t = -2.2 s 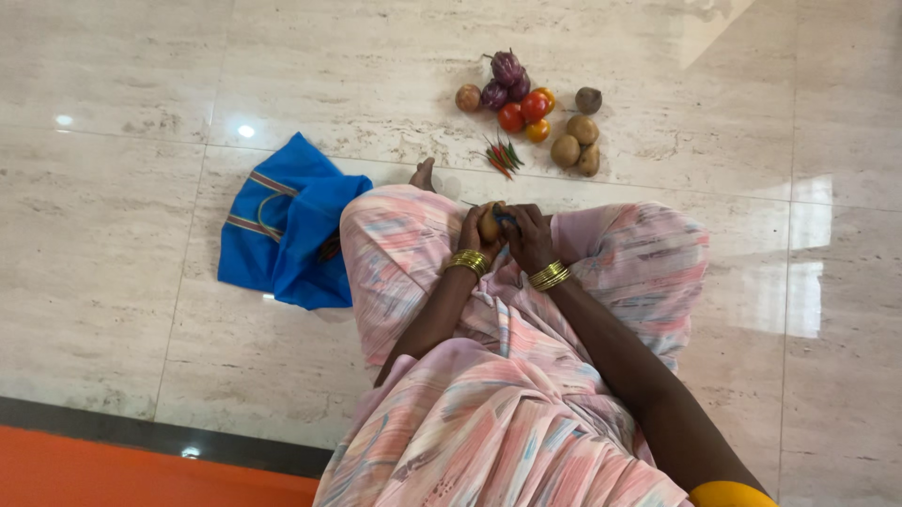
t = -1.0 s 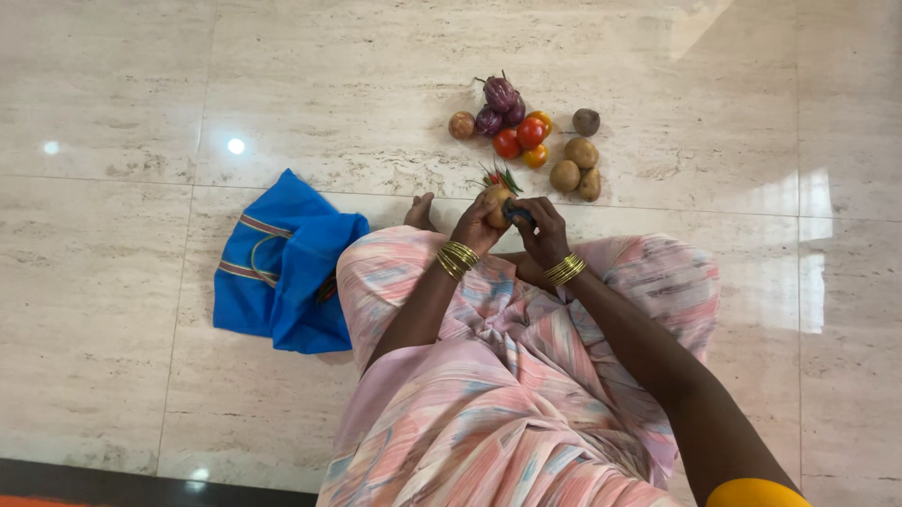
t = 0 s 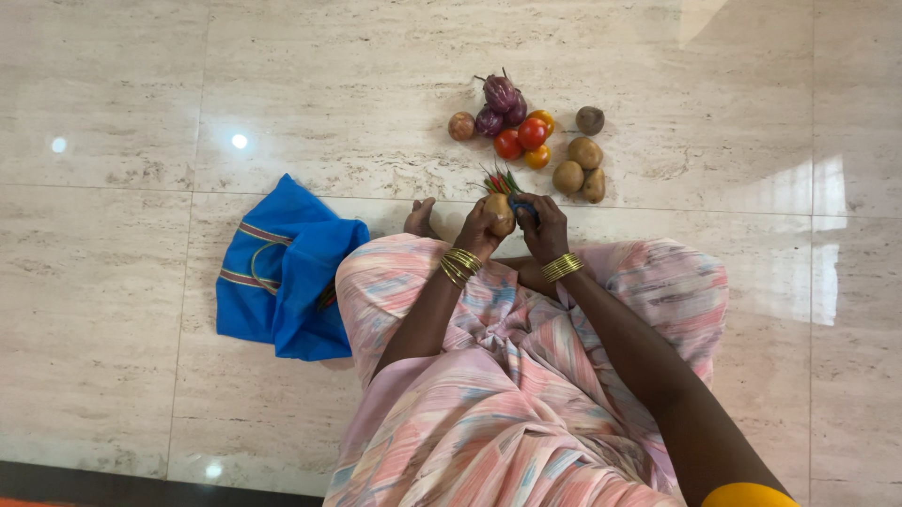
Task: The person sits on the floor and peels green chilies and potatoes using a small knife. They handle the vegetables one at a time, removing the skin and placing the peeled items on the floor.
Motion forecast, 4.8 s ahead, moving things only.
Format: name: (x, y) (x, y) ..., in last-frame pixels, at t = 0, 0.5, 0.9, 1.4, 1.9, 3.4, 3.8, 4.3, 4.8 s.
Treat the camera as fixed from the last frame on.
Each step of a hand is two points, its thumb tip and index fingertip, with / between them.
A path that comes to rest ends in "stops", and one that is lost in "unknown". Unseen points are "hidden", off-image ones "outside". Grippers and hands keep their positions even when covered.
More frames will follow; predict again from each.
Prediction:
brown potato: (499, 214) (489, 213) (486, 221) (489, 225) (491, 219) (490, 230) (477, 222) (488, 222) (484, 218)
small blue peeler: (520, 207) (506, 222) (512, 214) (509, 213) (503, 222) (505, 223) (500, 229) (510, 216) (504, 224)
left hand: (497, 213)/(498, 196) (478, 197)/(487, 194) (474, 196)/(486, 200) (481, 200)/(494, 208) (480, 200)/(493, 205) (485, 206)/(491, 206) (461, 204)/(475, 202) (479, 207)/(488, 202) (470, 203)/(481, 201)
right hand: (520, 211)/(520, 197) (504, 225)/(504, 208) (509, 217)/(510, 201) (508, 218)/(508, 203) (502, 227)/(503, 211) (505, 226)/(503, 213) (499, 233)/(498, 218) (510, 218)/(508, 207) (502, 229)/(502, 216)

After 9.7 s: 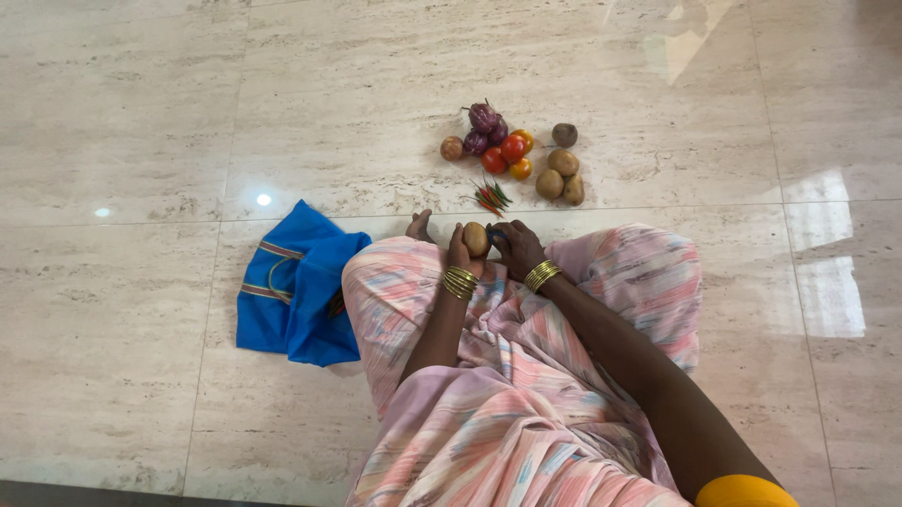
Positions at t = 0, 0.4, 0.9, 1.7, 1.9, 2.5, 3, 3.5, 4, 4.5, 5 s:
left hand: (457, 219)/(472, 220) (474, 217)/(481, 222) (462, 222)/(479, 224) (470, 220)/(477, 220) (479, 227)/(482, 223) (470, 223)/(483, 221) (471, 224)/(482, 220) (474, 227)/(485, 226) (472, 226)/(484, 226) (467, 224)/(482, 227) (477, 226)/(487, 230)

